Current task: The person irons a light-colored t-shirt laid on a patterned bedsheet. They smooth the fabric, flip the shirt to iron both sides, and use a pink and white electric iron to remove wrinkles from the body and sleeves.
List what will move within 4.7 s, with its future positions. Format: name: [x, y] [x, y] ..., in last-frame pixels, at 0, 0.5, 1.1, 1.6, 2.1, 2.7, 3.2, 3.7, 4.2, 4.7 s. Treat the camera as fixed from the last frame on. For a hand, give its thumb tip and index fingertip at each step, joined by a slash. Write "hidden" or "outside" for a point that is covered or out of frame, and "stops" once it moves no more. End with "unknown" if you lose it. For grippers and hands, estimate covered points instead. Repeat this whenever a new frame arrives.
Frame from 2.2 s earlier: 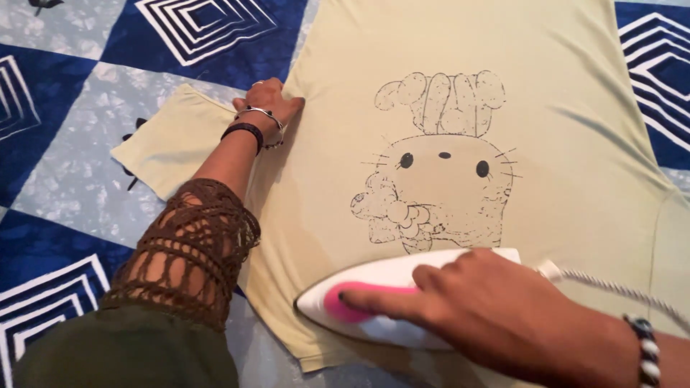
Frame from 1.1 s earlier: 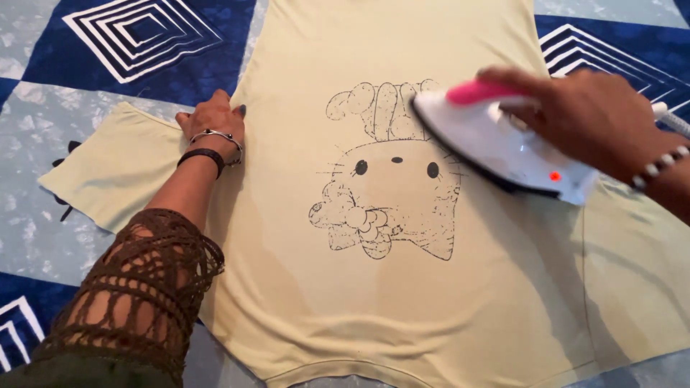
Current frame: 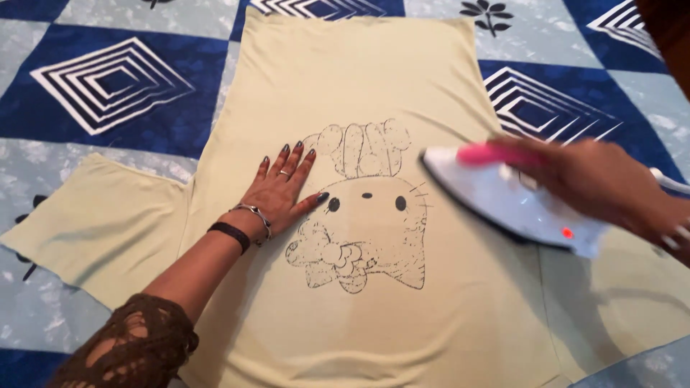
pink and white electric iron: [515, 196] [491, 184] [376, 187] [282, 327] [306, 213] [242, 309] [275, 321] [364, 257] [425, 334] [503, 234]
left hand: [323, 196]/[311, 151] [294, 196]/[279, 150] [231, 186]/[222, 151] [147, 173]/[135, 161] [36, 241]/outside outside [5, 241]/outside [208, 182]/[197, 139] [265, 191]/[252, 152] [282, 196]/[263, 148]
right hand: [523, 173]/[498, 142] [478, 165]/[476, 132] [356, 165]/[347, 143] [273, 325]/[251, 294] [270, 189]/[276, 172] [246, 280]/[221, 266] [262, 315]/[249, 280] [363, 244]/[353, 220] [460, 337]/[413, 296] [503, 225]/[497, 193]

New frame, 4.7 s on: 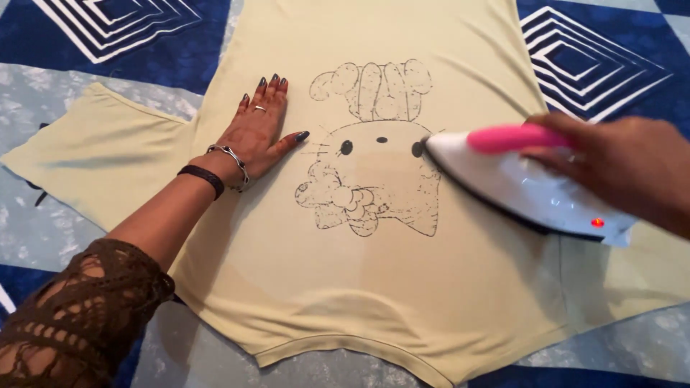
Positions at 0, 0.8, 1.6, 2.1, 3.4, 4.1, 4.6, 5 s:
pink and white electric iron: [534, 181] [509, 167] [449, 220] [455, 124] [482, 43] outside [530, 43] outside
left hand: [301, 134]/[281, 81] [339, 136]/[323, 84] [298, 133]/[278, 87] [301, 133]/[280, 88] [356, 149]/[326, 44] [361, 148]/[326, 50] [359, 145]/[322, 45] [358, 146]/[322, 44]
right hand: [536, 170]/[533, 138] [502, 152]/[506, 117] [449, 229]/[402, 195] [451, 100]/[454, 56] [495, 17]/outside outside [550, 16]/outside outside

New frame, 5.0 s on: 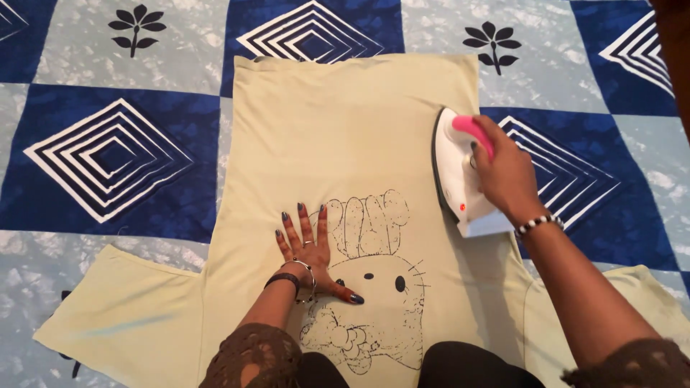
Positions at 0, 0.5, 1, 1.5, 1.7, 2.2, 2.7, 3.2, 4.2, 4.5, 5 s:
pink and white electric iron: [469, 172] [504, 249] [500, 223] [488, 165] [481, 144] [487, 245] [428, 186] [352, 242] [341, 258] [395, 198] [410, 241]
left hand: [356, 304]/[320, 208] [358, 260]/[320, 202] [400, 166]/[410, 141] [409, 133]/[429, 102] [410, 158]/[421, 115] [327, 212]/[311, 170] [230, 214]/[210, 204] [231, 214]/[223, 213] [231, 214]/[223, 214] [227, 217]/[221, 214] [226, 211]/[209, 196]
right hand: [476, 149]/[478, 120] [518, 238]/[517, 200] [509, 205]/[514, 170] [495, 139]/[498, 107] [489, 117]/[493, 86] [488, 239]/[481, 202] [419, 178]/[411, 143] [356, 249]/[319, 228] [342, 262]/[318, 228] [385, 182]/[390, 149] [414, 236]/[409, 202]

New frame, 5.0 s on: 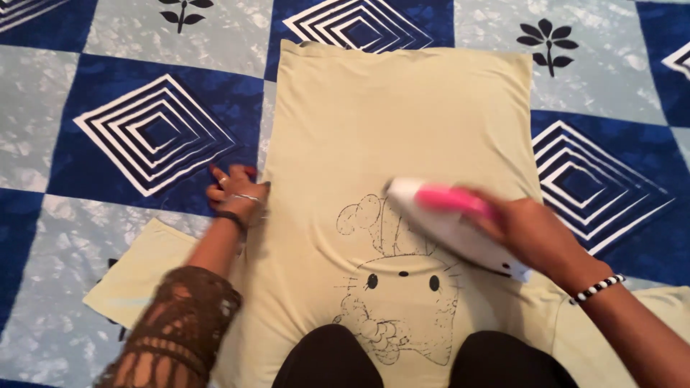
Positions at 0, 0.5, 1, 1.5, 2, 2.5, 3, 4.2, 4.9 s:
pink and white electric iron: [461, 226] [501, 256] [515, 244] [503, 223] [495, 200] [488, 223] [509, 315] outside outside
left hand: [268, 189]/[253, 173] [387, 244]/[370, 196] [406, 282]/[372, 199] [409, 264]/[372, 200] [409, 249]/[377, 203] [405, 238]/[378, 198] [396, 229]/[380, 193] [384, 236]/[394, 204] [401, 282]/[394, 234]
right hand: [467, 222]/[461, 187] [510, 254]/[502, 213] [520, 231]/[520, 202] [505, 211]/[504, 180] [491, 181]/[495, 163] [481, 211]/[480, 190] [514, 316]/[498, 273] outside/[515, 376] outside

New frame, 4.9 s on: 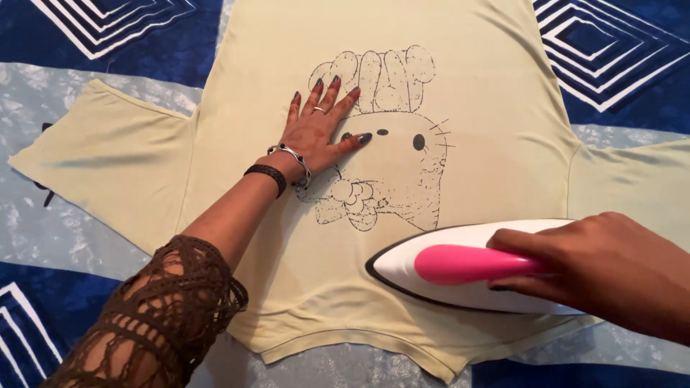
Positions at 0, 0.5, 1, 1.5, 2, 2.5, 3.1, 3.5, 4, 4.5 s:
pink and white electric iron: [485, 267] [531, 162] [422, 285] [527, 134] [465, 171] [424, 182] [447, 148] [451, 186] [496, 202] [556, 141]
left hand: [365, 141]/[356, 91] [354, 139]/[353, 97] [344, 146]/[348, 101] [336, 141]/[345, 104] [331, 137]/[339, 101] [313, 100]/[311, 95] [312, 111]/[317, 93] [294, 107]/[314, 54] [320, 136]/[305, 81] [321, 138]/[306, 91]
right hand: [514, 282]/[498, 249] [530, 142]/[540, 128] [441, 300]/[429, 272] [516, 113]/[532, 102] [465, 159]/[471, 138] [408, 173]/[414, 152] [433, 131]/[439, 110] [449, 174]/[454, 154] [501, 187]/[498, 171] [550, 120]/[560, 98]

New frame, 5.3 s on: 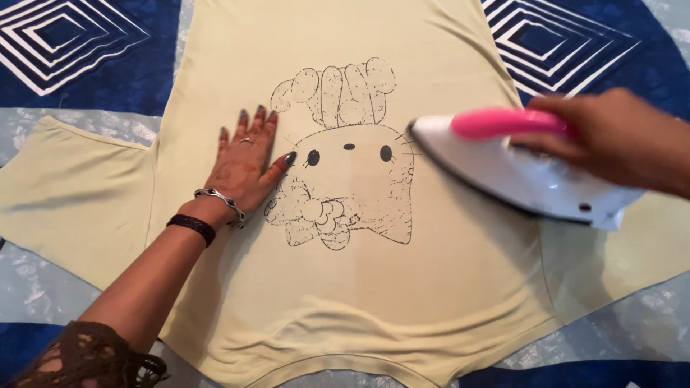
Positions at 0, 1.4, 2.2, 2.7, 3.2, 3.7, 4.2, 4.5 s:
pink and white electric iron: [523, 164] [383, 158] [315, 205] [287, 232] [270, 317] [347, 250] [431, 183] [452, 238]
left hand: [288, 158]/[272, 112] [234, 157]/[225, 119] [197, 165]/[196, 142] [195, 168]/[190, 142] [196, 165]/[188, 139] [203, 167]/[193, 137] [255, 173]/[245, 127] [303, 180]/[291, 129]
right hand: [519, 151]/[531, 126] [359, 155]/[376, 131] [286, 210]/[304, 182] [254, 231]/[285, 210] [259, 332]/[275, 295] [343, 252]/[362, 231] [413, 180]/[429, 163] [383, 254]/[393, 231]

